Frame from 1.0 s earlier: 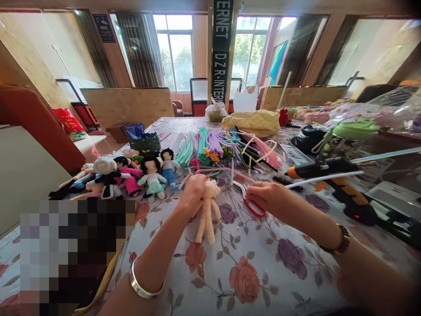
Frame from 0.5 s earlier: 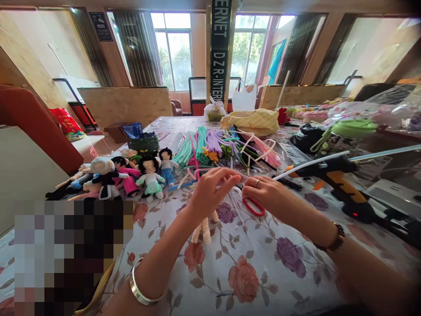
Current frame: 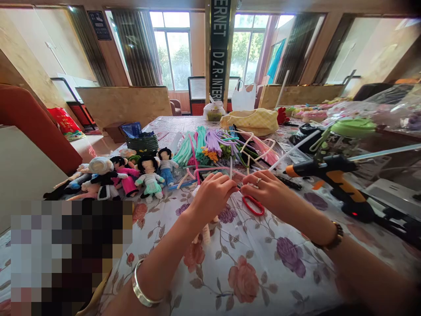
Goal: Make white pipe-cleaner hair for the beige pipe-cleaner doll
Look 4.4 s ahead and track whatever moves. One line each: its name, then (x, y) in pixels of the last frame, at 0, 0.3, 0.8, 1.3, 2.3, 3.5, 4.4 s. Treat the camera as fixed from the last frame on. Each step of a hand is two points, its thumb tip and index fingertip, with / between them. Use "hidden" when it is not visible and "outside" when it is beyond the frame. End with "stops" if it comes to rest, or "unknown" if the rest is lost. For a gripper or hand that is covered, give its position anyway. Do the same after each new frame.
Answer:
white pipe cleaner: (276, 163) (260, 159) (249, 149) (238, 144) (238, 145) (218, 158) (248, 140)
red-handled scissors: (250, 203) (250, 203) (249, 199) (250, 191) (247, 197) stops
left hand: (238, 188)/(235, 191) (230, 180)/(227, 183) (223, 176)/(222, 178) (218, 172)/(217, 175) (226, 176)/(222, 182) (230, 185)/(220, 164) (223, 182)/(237, 169)
right hand: (251, 191)/(242, 193) (249, 184)/(253, 190) (249, 198)/(258, 201) (240, 192)/(250, 199) (235, 191)/(249, 208) (234, 195)/(244, 204) (234, 196)/(246, 206)

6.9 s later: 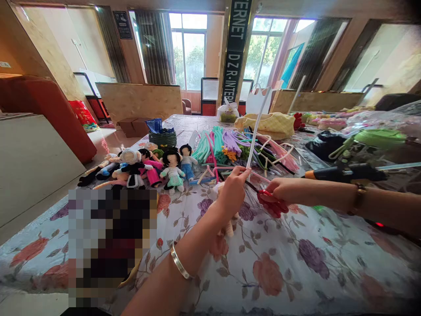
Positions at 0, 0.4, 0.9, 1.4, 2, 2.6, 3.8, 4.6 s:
white pipe cleaner: (254, 139) (253, 141) (254, 148) (255, 170) (256, 171) (258, 175) (260, 178) (259, 180)
red-handled scissors: (265, 198) (265, 200) (265, 203) (263, 209) (264, 214) stops
left hand: (238, 185)/(254, 170) (237, 186)/(253, 171) (238, 186)/(253, 170) (241, 183)/(256, 169) (254, 179)/(257, 173) (257, 174)/(256, 172) (250, 175)/(253, 173) (251, 173)/(253, 174)
right hand: (266, 206)/(270, 210) (263, 206)/(270, 206) (257, 206)/(269, 213) (264, 212)/(276, 226) (253, 179)/(254, 189) (265, 182)/(261, 188) (267, 185)/(265, 193) (266, 186)/(264, 194)

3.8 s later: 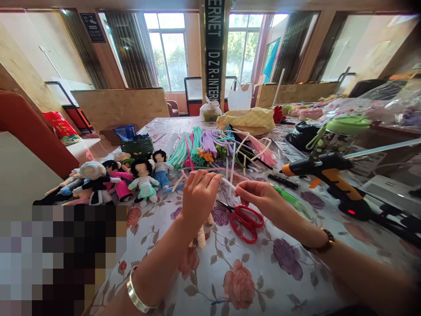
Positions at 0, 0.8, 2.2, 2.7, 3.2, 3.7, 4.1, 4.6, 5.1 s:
left hand: (220, 180)/(223, 177) (220, 178)/(222, 179) (224, 178)/(222, 185) (224, 179)/(227, 180) (231, 187)/(235, 188) (232, 187)/(235, 188) (232, 188)/(235, 192) (234, 189)/(237, 192) (231, 188)/(236, 189)
right hand: (235, 190)/(237, 198) (233, 192)/(235, 199) (229, 200)/(234, 204) (233, 193)/(235, 203) (235, 190)/(234, 199) stops

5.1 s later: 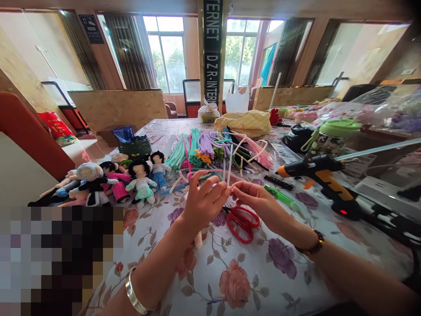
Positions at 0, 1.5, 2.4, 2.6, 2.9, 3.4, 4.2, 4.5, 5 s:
white pipe cleaner: (229, 180) (229, 160) (227, 167) (230, 163) (234, 162) (239, 163) stops
green lighter: (280, 196) (269, 178) (244, 189) (244, 191) (246, 190) (248, 188) stops
left hand: (228, 189)/(232, 190) (223, 145)/(225, 153) (223, 149)/(222, 159) (228, 151)/(224, 162) (233, 150)/(230, 160) stops
right hand: (232, 189)/(230, 194) (260, 188)/(263, 188) (241, 174)/(237, 191) (239, 180)/(244, 192) (244, 184)/(248, 194) stops

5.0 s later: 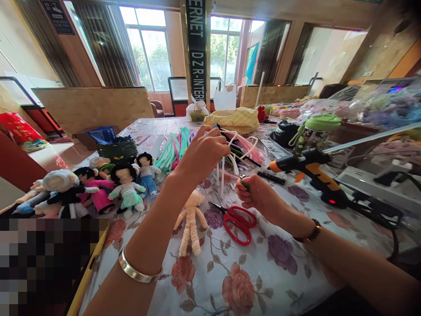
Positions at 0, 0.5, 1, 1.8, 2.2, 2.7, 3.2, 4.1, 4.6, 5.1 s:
white pipe cleaner: (232, 161) (232, 161) (232, 161) (233, 162) (234, 162) (235, 161) (234, 169) (237, 174) (234, 176) (226, 176)
green lighter: (245, 184) (243, 185) (244, 185) (245, 185) (244, 187) (247, 184) (261, 177) (258, 179) (256, 180) (245, 181)
left hand: (229, 148)/(227, 159) (230, 150)/(226, 160) (232, 151)/(227, 161) (232, 152)/(227, 162) (231, 151)/(227, 161) (228, 150)/(227, 160) (228, 156)/(231, 169) (242, 166)/(244, 164) (245, 169)/(246, 168) (239, 166)/(240, 162)
right hand: (242, 182)/(247, 191) (240, 183)/(245, 192) (242, 183)/(246, 192) (242, 182)/(246, 190) (241, 184)/(246, 193) (244, 179)/(249, 189) (241, 173)/(243, 184) (237, 178)/(236, 187) (237, 180)/(235, 190) (235, 182)/(237, 173)

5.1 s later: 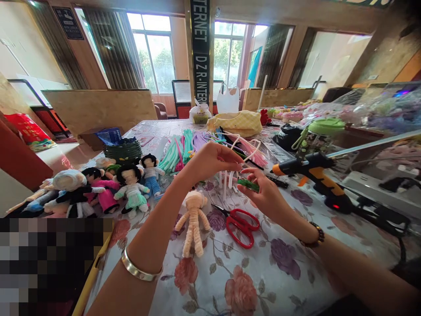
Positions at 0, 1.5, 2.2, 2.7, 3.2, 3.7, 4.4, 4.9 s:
white pipe cleaner: (230, 178) (221, 171) (225, 179) stops
red-handled scissors: (236, 221) (234, 200) (251, 187) (250, 187) (250, 187) (250, 187) (245, 192) (245, 192)
left hand: (242, 169)/(244, 165) (210, 163)/(206, 162) (233, 171)/(229, 165) (236, 171)/(231, 165) (234, 171)/(230, 165) (234, 171)/(231, 166) (234, 172)/(229, 169) (230, 172)/(227, 169)
right hand: (238, 185)/(241, 175) (234, 202)/(234, 203) (242, 184)/(252, 185) (243, 183)/(253, 185) (243, 185)/(252, 185) (242, 183)/(253, 185) (234, 190)/(242, 195) (233, 190)/(242, 195)

